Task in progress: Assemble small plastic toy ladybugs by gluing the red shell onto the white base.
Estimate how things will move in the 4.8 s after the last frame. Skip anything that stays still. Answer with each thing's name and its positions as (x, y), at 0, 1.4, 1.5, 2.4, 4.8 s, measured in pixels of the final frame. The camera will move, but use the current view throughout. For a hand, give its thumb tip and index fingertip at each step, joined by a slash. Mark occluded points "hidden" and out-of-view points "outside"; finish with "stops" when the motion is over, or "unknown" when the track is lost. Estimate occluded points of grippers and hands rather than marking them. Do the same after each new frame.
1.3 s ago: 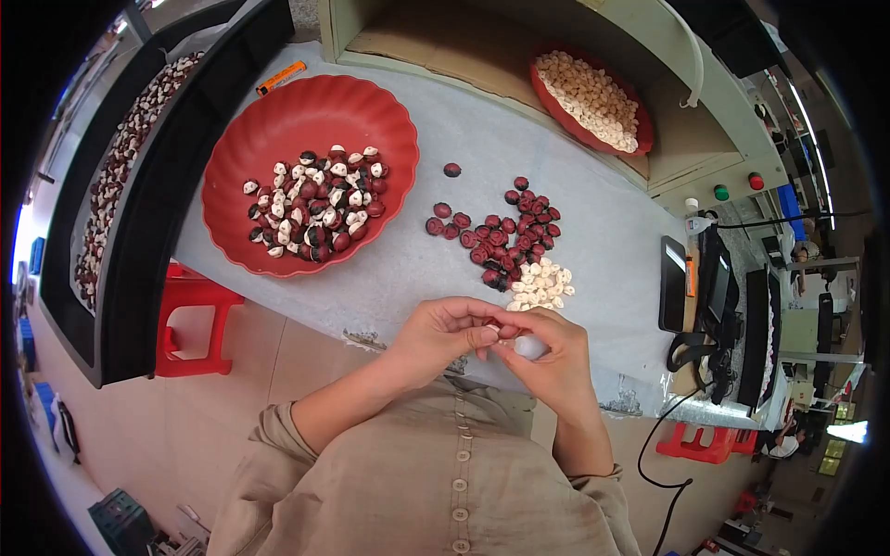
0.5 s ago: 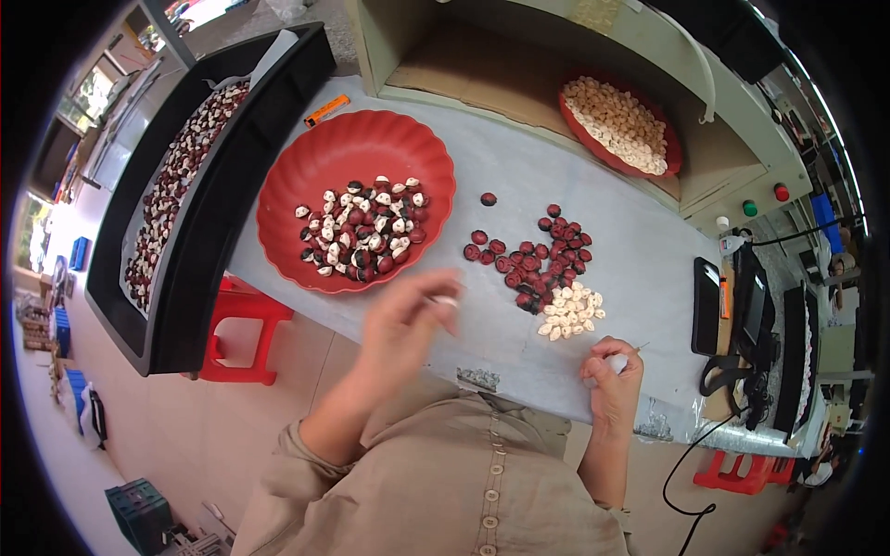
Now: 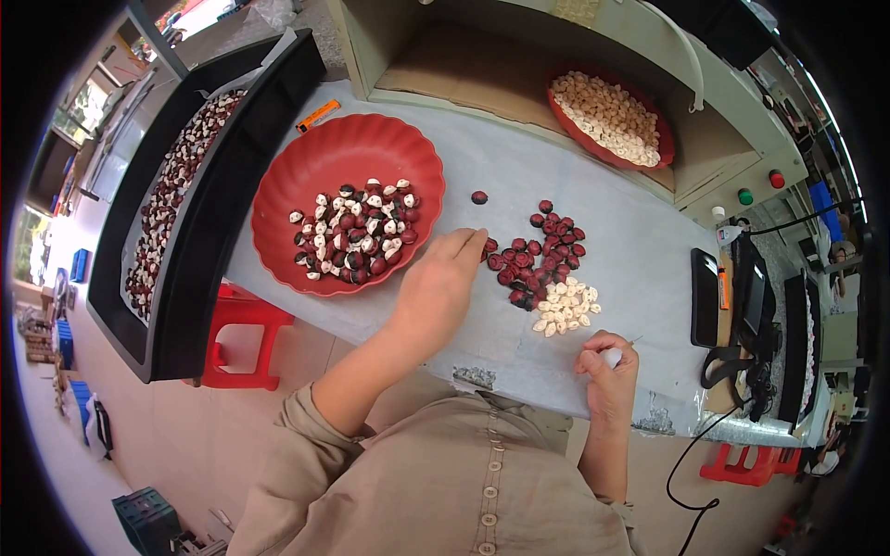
small glue bottle: (612, 357) (601, 344) (600, 351) (576, 365) (571, 378)
left hand: (469, 262)/(481, 235) (497, 326)/(517, 314) stops
right hand: (584, 353)/(589, 347) (608, 345)/(611, 326) (606, 354)/(614, 333) (562, 371)/(585, 348) (545, 381)/(579, 360)

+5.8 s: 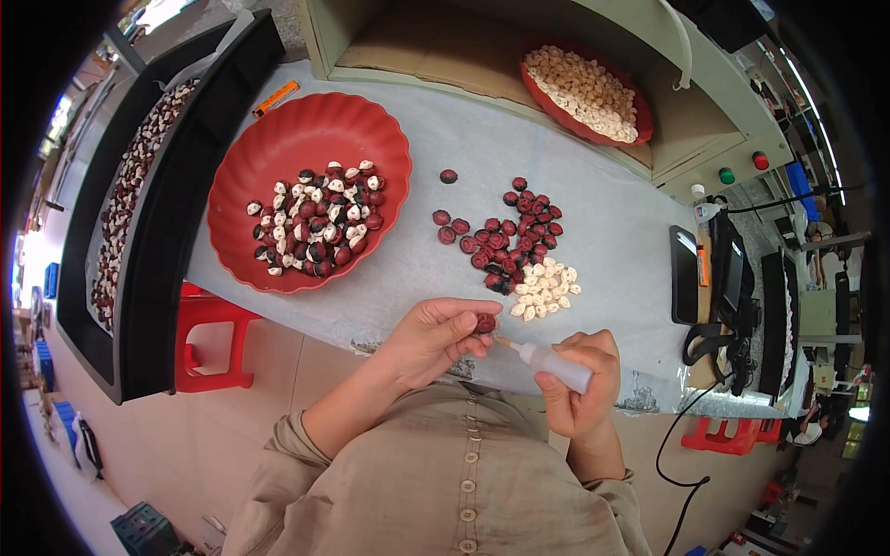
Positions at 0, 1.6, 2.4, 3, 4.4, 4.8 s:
small glue bottle: (559, 367) (572, 332) (574, 329) (546, 339) (571, 295) (607, 299)
red ladybug shell: (484, 322) (485, 326) (496, 322) (493, 321) (415, 297) (311, 221)
white ladybug base: hidden (548, 313) (536, 324) (501, 325) (418, 301) (311, 225)
left hand: (470, 315)/(494, 308) (469, 316)/(494, 310) (477, 313)/(497, 308) (485, 310)/(506, 307) (421, 299)/(430, 293) (322, 227)/(328, 207)
right hand: (534, 370)/(564, 346) (557, 322)/(562, 312) (536, 331)/(537, 315) (510, 333)/(510, 314) (551, 292)/(546, 276) (577, 292)/(574, 285)

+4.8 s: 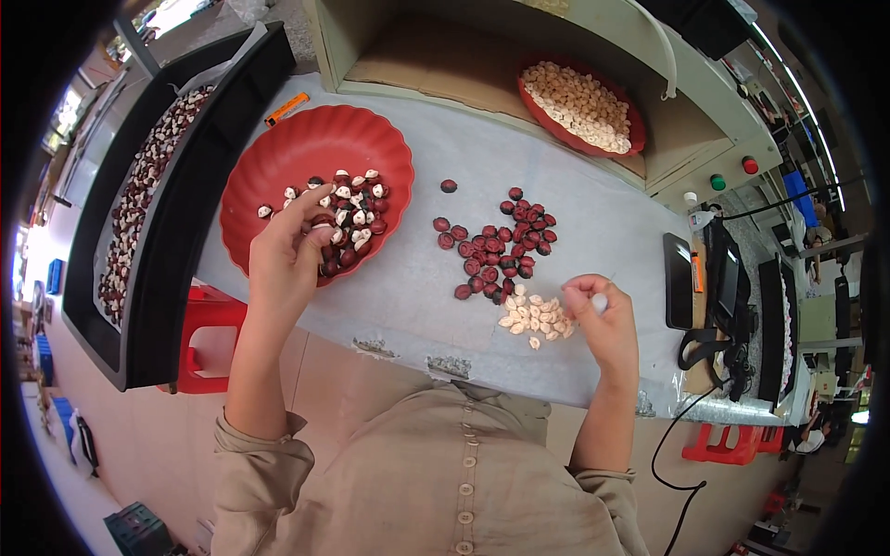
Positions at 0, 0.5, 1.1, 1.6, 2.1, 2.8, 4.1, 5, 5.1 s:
small glue bottle: (599, 302) (606, 335) (588, 316) (586, 324) (561, 344) (557, 346) stops
red ladybug shell: (463, 292) (472, 292) (486, 320) (484, 318) (478, 320) stops
left hand: (331, 228)/(338, 210) (449, 282)/(446, 266) (480, 316)/(495, 303) (467, 311)/(491, 303) (459, 308)/(486, 304) (461, 312)/(487, 306) stops
right hand: (570, 295)/(567, 288) (607, 322)/(603, 304) (592, 318)/(592, 300) (602, 324)/(595, 307) (550, 352)/(573, 325) (542, 353)/(569, 327) stops

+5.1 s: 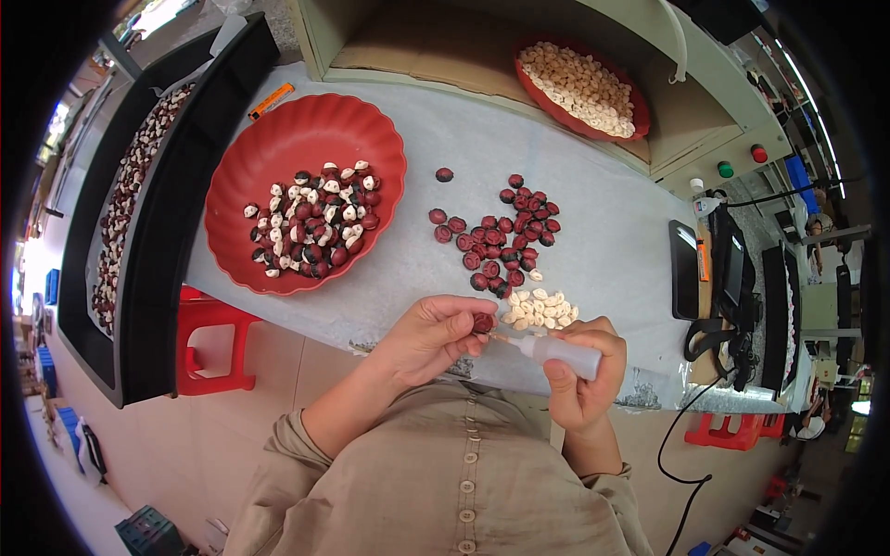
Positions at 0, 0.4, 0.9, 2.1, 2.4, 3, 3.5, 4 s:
small glue bottle: (563, 356) (565, 356) (596, 334) (548, 335) (544, 337) (537, 336) (607, 341) (606, 326)
red ladybug shell: (481, 322) (481, 324) (481, 323) (493, 323) (492, 324) (493, 321) (495, 329) (293, 237)
left hand: (463, 315)/(489, 307) (464, 316)/(489, 308) (463, 317)/(486, 308) (481, 314)/(502, 310) (484, 317)/(503, 311) (490, 323)/(506, 312) (499, 336)/(511, 328) (289, 244)/(294, 227)
right hand: (545, 359)/(572, 333) (546, 359)/(573, 332) (600, 337)/(610, 316) (512, 334)/(516, 319) (506, 334)/(511, 321) (501, 335)/(514, 324) (595, 324)/(602, 323) (622, 315)/(613, 295)

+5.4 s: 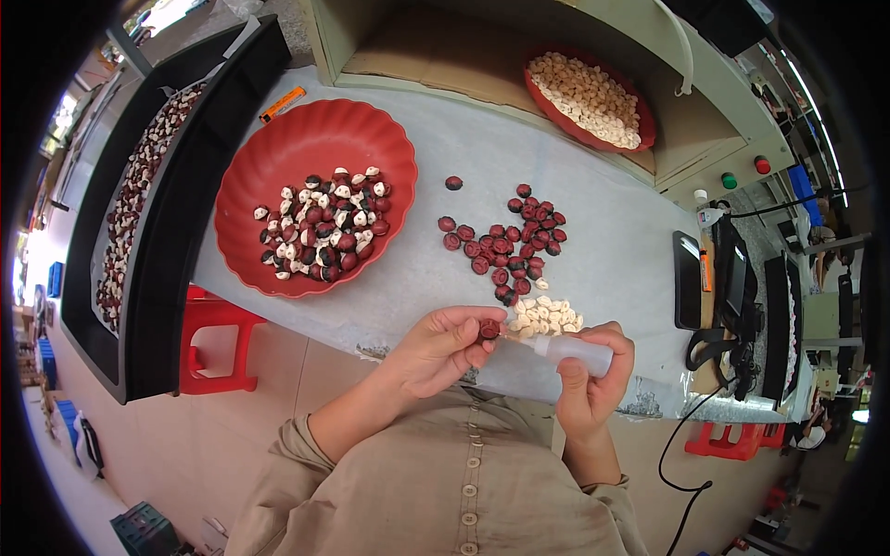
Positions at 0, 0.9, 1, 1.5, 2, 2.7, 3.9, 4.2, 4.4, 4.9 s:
small glue bottle: (573, 353) (568, 358) (566, 359) (565, 365) (566, 367) (570, 361) (619, 331) (600, 358) (592, 360) (580, 348)
right hand: (564, 356)/(587, 333) (553, 360)/(578, 337) (550, 362)/(577, 338) (544, 365)/(575, 342) (546, 366)/(579, 345) (551, 363)/(581, 338) (621, 334)/(630, 316) (609, 357)/(610, 323) (595, 355)/(586, 339) (561, 341)/(567, 332)

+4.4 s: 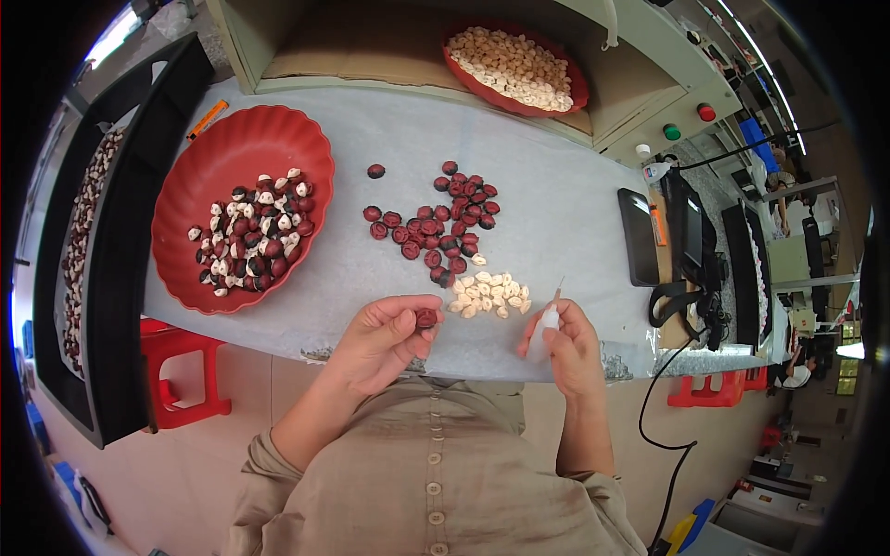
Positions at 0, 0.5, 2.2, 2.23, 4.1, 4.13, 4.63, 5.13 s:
small glue bottle: (545, 331) (531, 320) (584, 319) (590, 319) (533, 312) (530, 317) (511, 330) (511, 331)
red ladybug shell: (426, 318) (429, 318) (445, 316) (445, 316) hidden hidden hidden hidden
white ladybug base: hidden (502, 310) (440, 320) (440, 319) hidden hidden hidden hidden
red ladybug shell: (446, 279) (446, 279) (446, 279) (446, 279) (420, 305) (420, 305) (420, 312) hidden
left hand: (407, 311)/(434, 299) (411, 313)/(436, 302) (454, 325)/(465, 314) (455, 326)/(466, 316) (403, 302)/(424, 290) (402, 303)/(423, 290) (401, 312)/(419, 295) unknown
right hand: (547, 325)/(535, 310) (510, 316)/(515, 305) (551, 311)/(562, 301) (555, 311)/(565, 303) (521, 323)/(537, 291) (520, 326)/(534, 294) (495, 338)/(516, 307) (493, 339)/(513, 309)

